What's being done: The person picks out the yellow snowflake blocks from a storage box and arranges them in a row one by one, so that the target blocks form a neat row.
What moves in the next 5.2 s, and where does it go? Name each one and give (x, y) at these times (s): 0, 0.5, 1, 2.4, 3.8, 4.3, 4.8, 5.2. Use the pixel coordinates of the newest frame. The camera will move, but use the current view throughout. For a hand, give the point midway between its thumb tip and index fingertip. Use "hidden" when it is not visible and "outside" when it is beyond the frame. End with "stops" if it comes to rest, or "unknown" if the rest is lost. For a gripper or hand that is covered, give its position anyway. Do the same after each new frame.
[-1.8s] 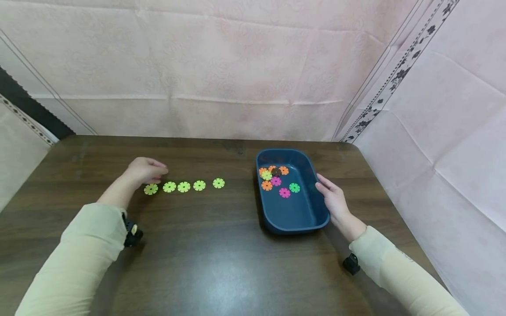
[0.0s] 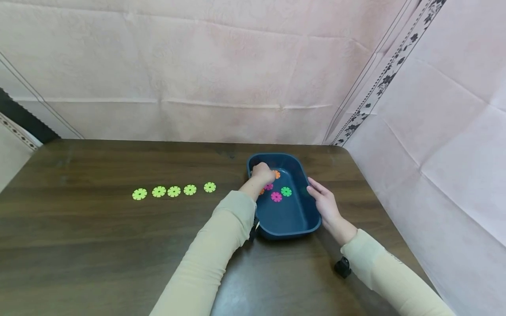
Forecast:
yellow snowflake block: hidden hidden hidden (262, 163) (143, 168) (131, 181) (121, 194) (121, 194)
left hand: (269, 176) (266, 175) (266, 176) (259, 160) (142, 164) unknown

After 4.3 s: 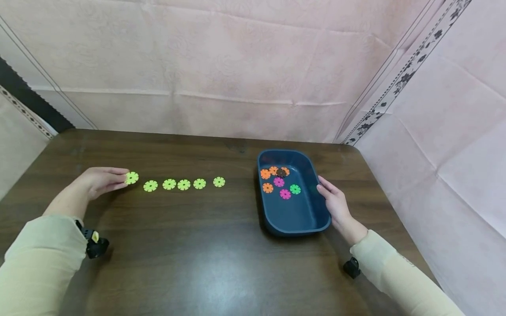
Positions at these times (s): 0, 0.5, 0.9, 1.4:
yellow snowflake block: (143, 174) (132, 186) (132, 186) hidden

